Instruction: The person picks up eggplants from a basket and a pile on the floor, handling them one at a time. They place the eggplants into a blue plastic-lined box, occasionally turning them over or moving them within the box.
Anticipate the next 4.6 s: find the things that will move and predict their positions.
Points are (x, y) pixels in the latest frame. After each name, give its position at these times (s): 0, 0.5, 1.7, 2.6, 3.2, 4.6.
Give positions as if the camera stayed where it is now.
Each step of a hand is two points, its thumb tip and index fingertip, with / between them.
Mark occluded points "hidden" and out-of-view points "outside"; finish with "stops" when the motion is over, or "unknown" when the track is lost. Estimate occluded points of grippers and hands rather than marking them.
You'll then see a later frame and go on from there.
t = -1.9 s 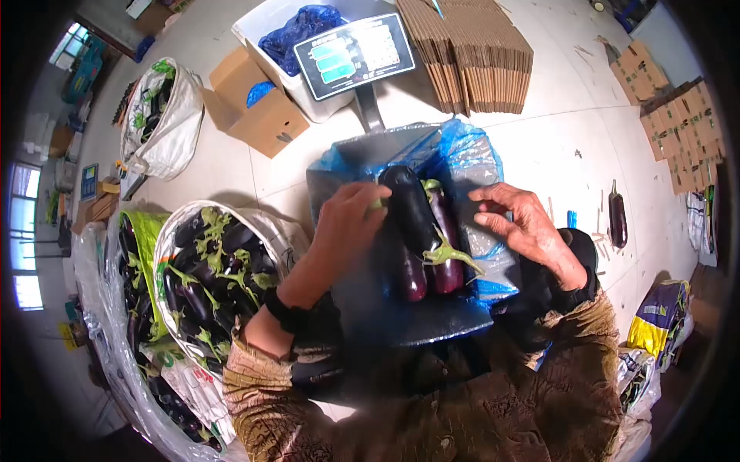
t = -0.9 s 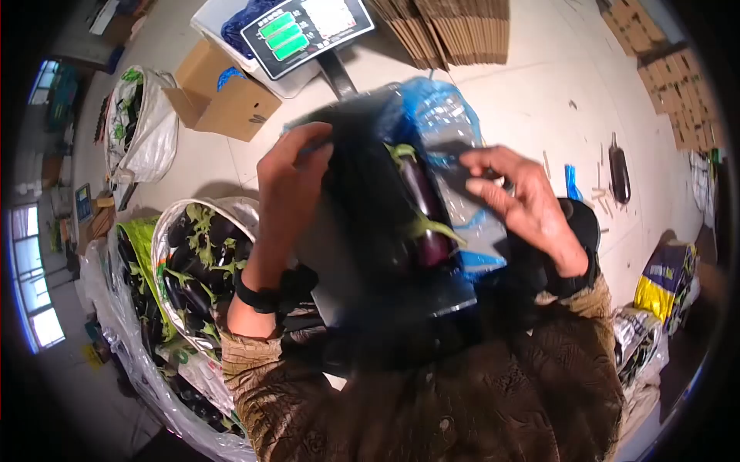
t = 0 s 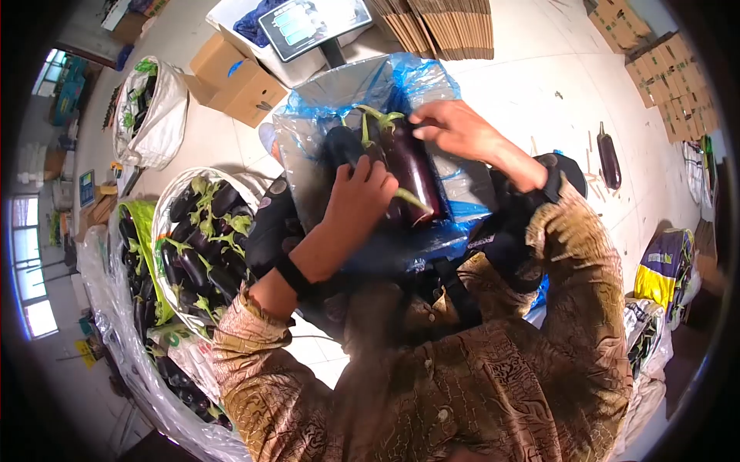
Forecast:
near-black eggplant with long stem: (353, 165) (350, 166) (352, 171) (352, 171) (335, 158) (387, 202)
glossy purple eggplant: (410, 171) (413, 177) (176, 272) (209, 317) stops
glossy purple eggplant: (373, 178) (373, 178) (373, 178) (382, 175) (377, 188) (414, 185)
left hand: (378, 192)/(384, 180) (367, 216)/(378, 188) (177, 274)/(172, 268) (305, 246)/(300, 205) (308, 186)/(313, 173) (374, 144)/(373, 142)
right hand: (419, 132)/(417, 119) (375, 119)/(380, 115) (379, 168)/(389, 143) (375, 176)/(384, 163) (360, 162)/(366, 152) (422, 174)/(404, 154)

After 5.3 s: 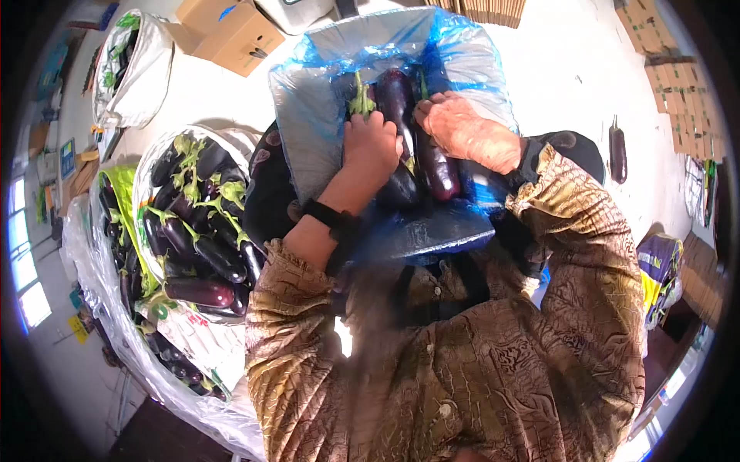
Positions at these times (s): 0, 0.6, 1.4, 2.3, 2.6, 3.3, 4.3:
glossy purple eggplant: (436, 157) (438, 159) (432, 134) (437, 150) stops
large plump dark purple eggplant: hidden hidden hidden (150, 223) (133, 202) (414, 103) (428, 106)
left hand: (399, 136)/(386, 134) (400, 152)/(394, 139) (185, 171)/(178, 170) (160, 206)/(155, 201) (110, 264)/(107, 247) (391, 184)/(401, 152) (404, 141)/(377, 103)
right hand: (441, 140)/(425, 118) (440, 138)/(415, 116) (396, 175)/(393, 131) (400, 180)/(388, 140) (400, 179)/(393, 141) (456, 73)/(402, 89) (430, 102)/(422, 92)

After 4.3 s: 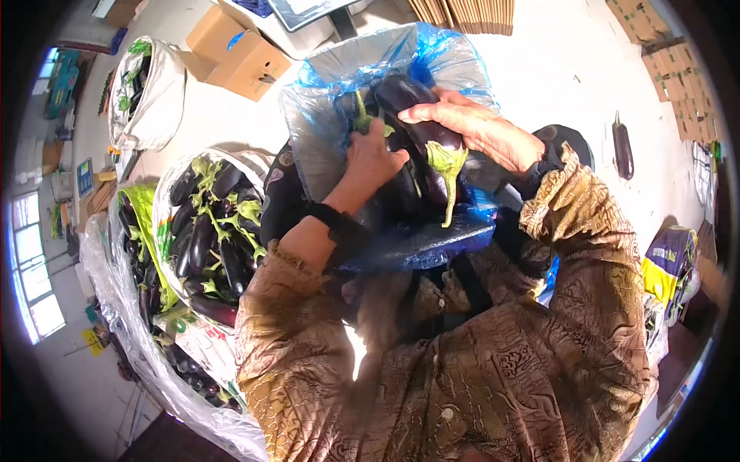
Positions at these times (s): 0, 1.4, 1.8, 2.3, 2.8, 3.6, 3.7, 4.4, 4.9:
near-black eggplant with long stem: (395, 185) hidden hidden hidden hidden hidden hidden (373, 170) (373, 170)
large plump dark purple eggplant: (419, 119) (392, 123) (388, 118) (387, 120) (397, 125) stops
left hand: (404, 155)/(377, 120) (393, 162)/(368, 140) (396, 166)/(361, 141) (386, 159)/(364, 122) (269, 121)/(265, 110) (275, 124)/(272, 114) (279, 121)/(276, 111) (315, 134)/(293, 116) (330, 166)/(332, 157)
right hand: (419, 115)/(415, 107) (372, 122)/(397, 85) (369, 123)/(395, 85) (376, 124)/(398, 83) (494, 37)/(497, 32) (480, 38)/(482, 37) (481, 42)/(483, 40) (467, 84)/(473, 80) (469, 106)/(492, 107)

